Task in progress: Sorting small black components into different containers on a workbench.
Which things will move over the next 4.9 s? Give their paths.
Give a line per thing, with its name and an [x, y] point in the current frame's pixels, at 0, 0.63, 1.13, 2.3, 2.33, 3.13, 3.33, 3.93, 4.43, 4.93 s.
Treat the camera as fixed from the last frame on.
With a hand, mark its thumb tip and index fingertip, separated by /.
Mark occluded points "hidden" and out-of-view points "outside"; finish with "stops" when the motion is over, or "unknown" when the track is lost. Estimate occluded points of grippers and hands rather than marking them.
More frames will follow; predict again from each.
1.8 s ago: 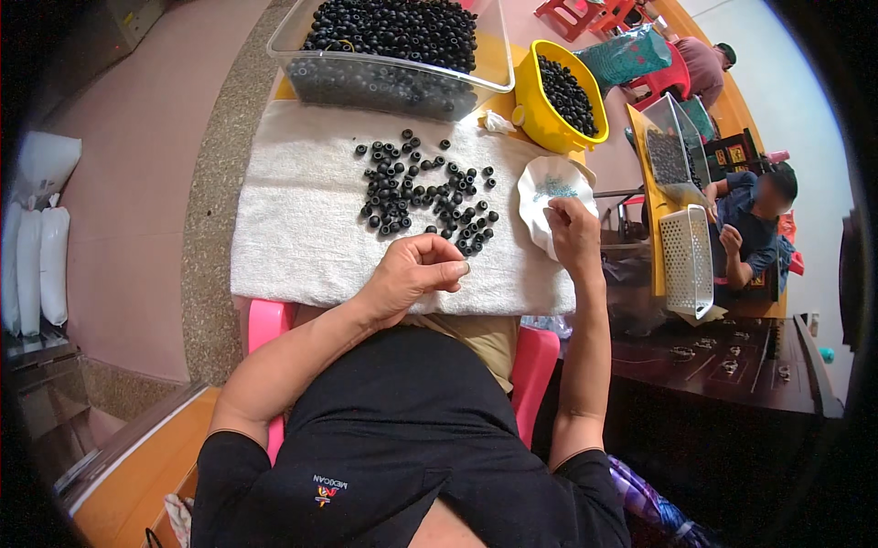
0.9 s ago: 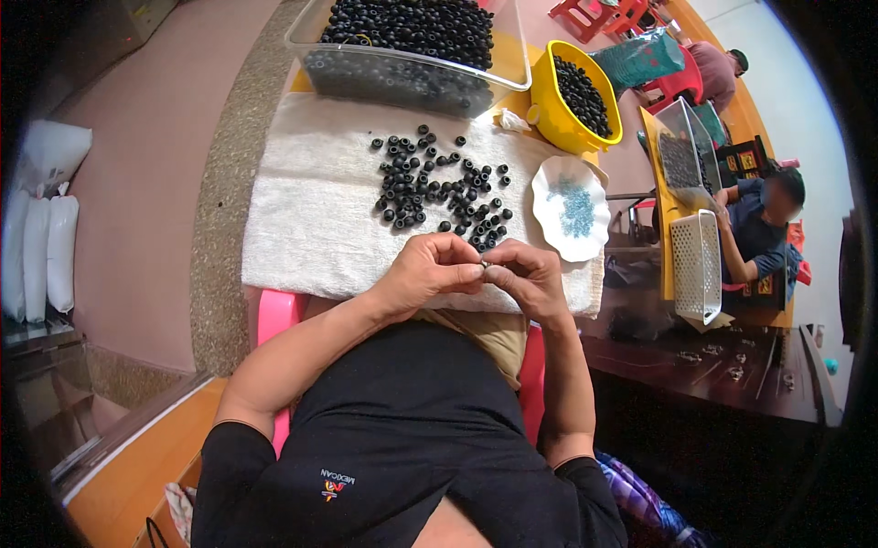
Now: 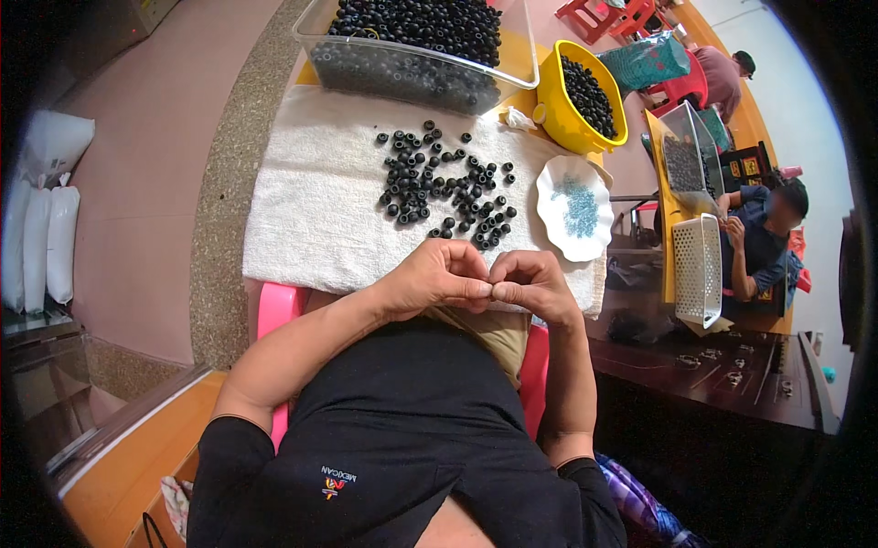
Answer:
left hand: [487, 287]/[485, 278] [477, 257]/[475, 253] stops
right hand: [495, 289]/[493, 285] [494, 209]/[489, 192] [478, 182]/[468, 170] [460, 201]/[461, 191] [461, 202]/[461, 192] [465, 189]/[458, 178] [450, 176]/[442, 162] [449, 174]/[443, 169] [449, 180]/[447, 176] [453, 188]/[445, 180]

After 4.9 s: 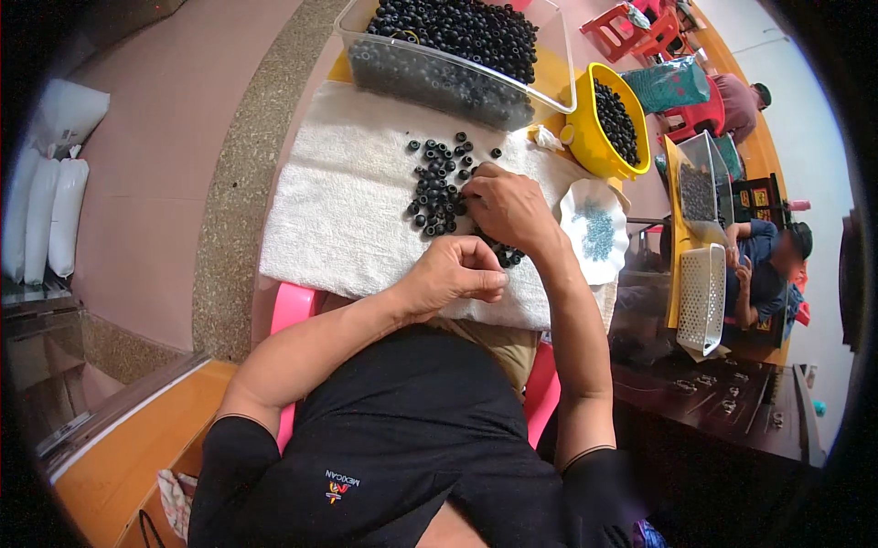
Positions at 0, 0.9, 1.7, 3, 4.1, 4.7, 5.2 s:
black ring-shaped component: hidden hidden [490, 222] [501, 246] [503, 270] stops
left hand: [502, 279]/[497, 275] [502, 279]/[497, 275] [499, 267]/[494, 262] [497, 268]/[504, 258] [500, 278]/[497, 271] stops
right hand: [479, 203]/[471, 194] [470, 202]/[457, 189] [502, 232]/[495, 221] [505, 256]/[507, 248] [510, 274]/[508, 269] [503, 278]/[500, 268] [507, 276]/[507, 266]

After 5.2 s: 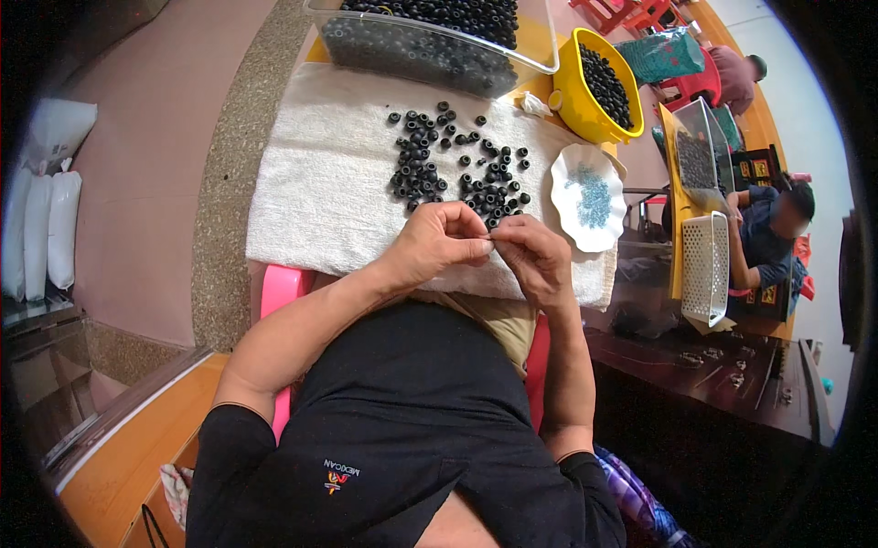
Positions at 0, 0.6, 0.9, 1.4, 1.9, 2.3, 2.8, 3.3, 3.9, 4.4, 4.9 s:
black ring-shaped component: [490, 237] [493, 235] [495, 234] [498, 232] [521, 227] [535, 223] [504, 239] [497, 248] [496, 244] [503, 251] [496, 253]
left hand: [488, 244]/[484, 237] [486, 246]/[483, 237] [486, 246]/[483, 237] [491, 244]/[488, 236] [491, 234]/[494, 231] [491, 236]/[493, 233] [489, 232]/[500, 237] [490, 238]/[495, 247] [489, 237]/[493, 244] [494, 255]/[496, 257] [490, 261]/[489, 261]
right hand: [498, 244]/[497, 234] [498, 247]/[494, 235] [496, 255]/[494, 234] [492, 250]/[511, 217] [517, 237]/[547, 204] [531, 230]/[562, 199] [497, 244]/[522, 216] [490, 250]/[503, 224] [492, 247]/[503, 224] [509, 260]/[510, 245] [505, 260]/[505, 253]

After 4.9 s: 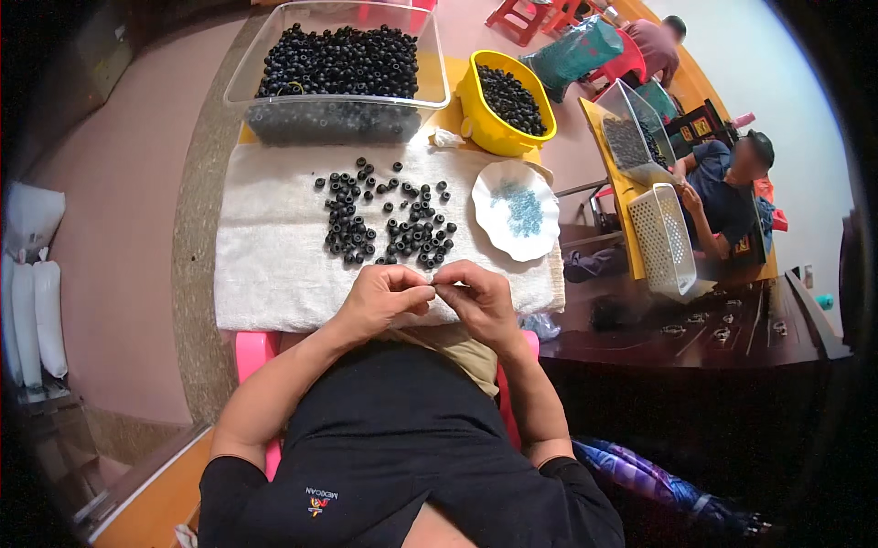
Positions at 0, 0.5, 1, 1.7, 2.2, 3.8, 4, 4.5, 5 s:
right hand: [442, 288]/[440, 281] [440, 289]/[441, 284] [439, 290]/[440, 283] [431, 292]/[432, 276] [507, 187]/[511, 173] [377, 212]/[365, 208] [372, 207]/[357, 204] [341, 211]/[347, 207] [421, 227]/[414, 217]

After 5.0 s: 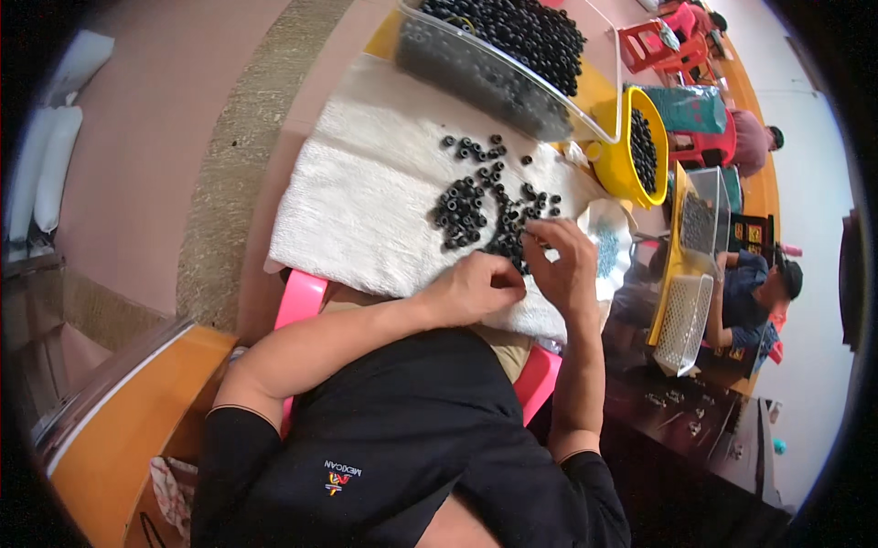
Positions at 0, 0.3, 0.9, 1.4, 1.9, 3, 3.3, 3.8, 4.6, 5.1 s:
small black component: [524, 229] [534, 277] [537, 277] [521, 269] [522, 266] [518, 292] [519, 295] [522, 302] [517, 308] [517, 308]
left hand: [517, 292]/[515, 290] [515, 289]/[516, 281] [514, 285]/[515, 275] [513, 280]/[514, 271] [509, 279]/[512, 271] [513, 296]/[520, 285] [515, 305]/[519, 292] [518, 298]/[514, 294] stops
right hand: [531, 236]/[531, 225] [540, 283]/[541, 274] [537, 284]/[544, 275] [529, 281]/[533, 267] [532, 281]/[533, 267] [505, 309]/[519, 291] [503, 316]/[515, 301] [509, 309]/[524, 302] [519, 312]/[525, 312] [521, 312]/[524, 310]

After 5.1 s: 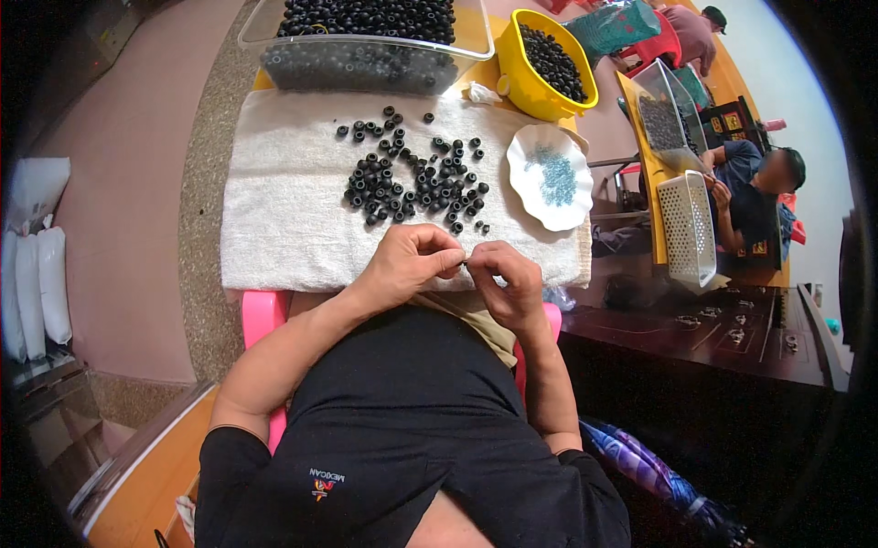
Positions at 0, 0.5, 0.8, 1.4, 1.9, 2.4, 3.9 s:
small black component: [465, 262] [460, 261] [473, 263] [484, 238] stops
right hand: [474, 265]/[474, 262] [464, 269]/[468, 260] [478, 271]/[482, 262] [507, 240]/[508, 229] [536, 180]/[537, 172] [533, 177]/[532, 173] [554, 184]/[549, 174]

